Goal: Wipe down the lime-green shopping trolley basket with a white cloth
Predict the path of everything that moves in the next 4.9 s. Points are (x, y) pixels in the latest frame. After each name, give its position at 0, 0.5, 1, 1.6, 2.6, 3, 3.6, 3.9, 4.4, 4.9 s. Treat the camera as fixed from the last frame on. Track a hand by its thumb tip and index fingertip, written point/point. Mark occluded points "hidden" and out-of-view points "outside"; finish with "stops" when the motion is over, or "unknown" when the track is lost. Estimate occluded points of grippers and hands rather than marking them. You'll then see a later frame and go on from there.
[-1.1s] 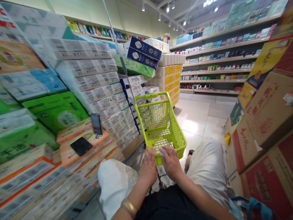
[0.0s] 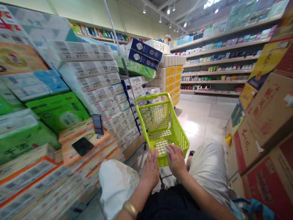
small white cloth: (167, 150) (167, 151) (166, 153) (175, 148) (170, 151) (164, 155) (175, 151) (170, 154) (157, 159) (164, 152)
left hand: (153, 169)/(157, 152) (154, 170)/(157, 152) (156, 170)/(159, 152) (155, 170)/(159, 152) (155, 170)/(159, 153) (156, 170)/(159, 153) (154, 170)/(158, 153) (149, 169)/(153, 154) (143, 162)/(145, 147) (158, 167)/(159, 160)
right hand: (169, 153)/(165, 147) (169, 154)/(165, 148) (168, 155)/(164, 149) (176, 151)/(173, 145) (172, 154)/(168, 148) (168, 156)/(164, 151) (175, 153)/(172, 150) (171, 156)/(168, 153) (162, 161)/(156, 155) (166, 152)/(161, 148)

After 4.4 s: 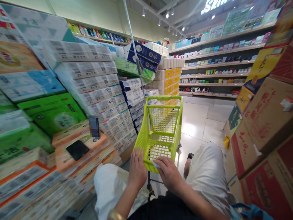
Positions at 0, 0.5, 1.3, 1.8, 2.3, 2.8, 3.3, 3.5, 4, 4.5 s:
small white cloth: (156, 164) (163, 156) (157, 163) (155, 161) (158, 157) (159, 156) (157, 157) (165, 146) (163, 148) (162, 150)
left hand: (141, 166)/(144, 151) (157, 172)/(157, 164) (155, 171)/(157, 166) (153, 171)/(155, 167) stops
right hand: (161, 165)/(155, 160) (165, 156)/(160, 152) (160, 162)/(154, 159) (160, 161)/(152, 158) (162, 157)/(155, 155) (163, 156)/(156, 154) (161, 158)/(155, 156) (166, 150)/(160, 148) (164, 152)/(158, 150) (164, 154)/(158, 151)

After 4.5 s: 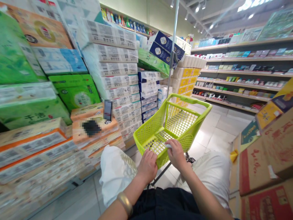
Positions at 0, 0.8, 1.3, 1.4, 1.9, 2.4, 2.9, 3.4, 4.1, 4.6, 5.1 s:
small white cloth: (168, 145) (169, 145) (171, 143) (169, 145) (165, 149) (164, 151) (167, 148) (164, 151) (168, 146) stops

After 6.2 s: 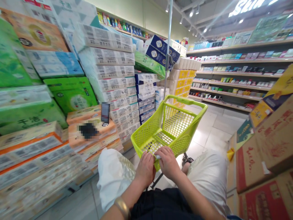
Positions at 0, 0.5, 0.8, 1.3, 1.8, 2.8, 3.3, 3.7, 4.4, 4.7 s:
lime-green shopping trolley: (167, 131) (168, 131) (167, 131) (167, 131) (167, 131) (168, 130) (169, 125) (169, 124) (166, 125) (165, 126)
small white cloth: (157, 156) (160, 156) (163, 152) (161, 154) (159, 157) (158, 147) (161, 135) (158, 133) (162, 132) (161, 134)
left hand: (152, 167)/(157, 161) (152, 168)/(157, 162) (152, 167)/(157, 162) (152, 169)/(157, 163) (152, 169)/(157, 163) (148, 159)/(152, 157) (148, 148)/(152, 141) (147, 141)/(151, 136) (150, 143)/(152, 136) (151, 145)/(153, 138)
right hand: (164, 156)/(157, 153) (165, 154)/(158, 153) (167, 153)/(159, 149) (166, 154)/(159, 152) (164, 157)/(157, 155) (161, 148)/(156, 147) (163, 137)/(159, 134) (163, 135)/(158, 131) (166, 135)/(161, 130) (166, 138)/(160, 133)

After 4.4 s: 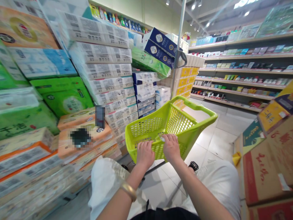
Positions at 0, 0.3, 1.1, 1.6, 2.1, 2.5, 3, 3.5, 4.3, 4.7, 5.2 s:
lime-green shopping trolley: (168, 131) (167, 132) (168, 139) (166, 141) stops
small white cloth: (163, 139) (162, 141) (162, 150) (157, 153) (158, 154) (172, 147) (171, 148) (176, 145) (167, 151) (160, 155) (159, 155)
left hand: (149, 151)/(152, 143) (151, 154)/(153, 145) (144, 162)/(148, 154) (144, 165)/(148, 156) (144, 166)/(148, 156) (144, 166)/(147, 157) stops
right hand: (168, 142)/(162, 137) (168, 146)/(161, 140) (167, 153)/(161, 146) (163, 155)/(156, 149) (165, 155)/(158, 149) (174, 151)/(168, 145) (173, 152)/(167, 145) (178, 150)/(172, 143) (172, 154)/(165, 148) (167, 157)/(159, 151) (166, 157)/(158, 151)

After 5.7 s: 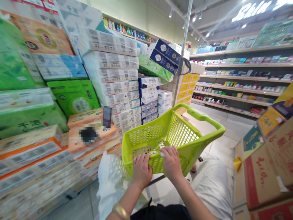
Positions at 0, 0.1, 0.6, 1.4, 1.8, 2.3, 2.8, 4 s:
small white cloth: (162, 153) (172, 148) (174, 148) (161, 154) (167, 151) (166, 153) (163, 154) (173, 148)
right hand: (169, 155)/(162, 150) (175, 152)/(169, 146) (176, 151)/(170, 145) (167, 156)/(160, 150) (172, 155)/(165, 148) (171, 155)/(164, 148) (169, 156)/(162, 149) (176, 152)/(170, 146)

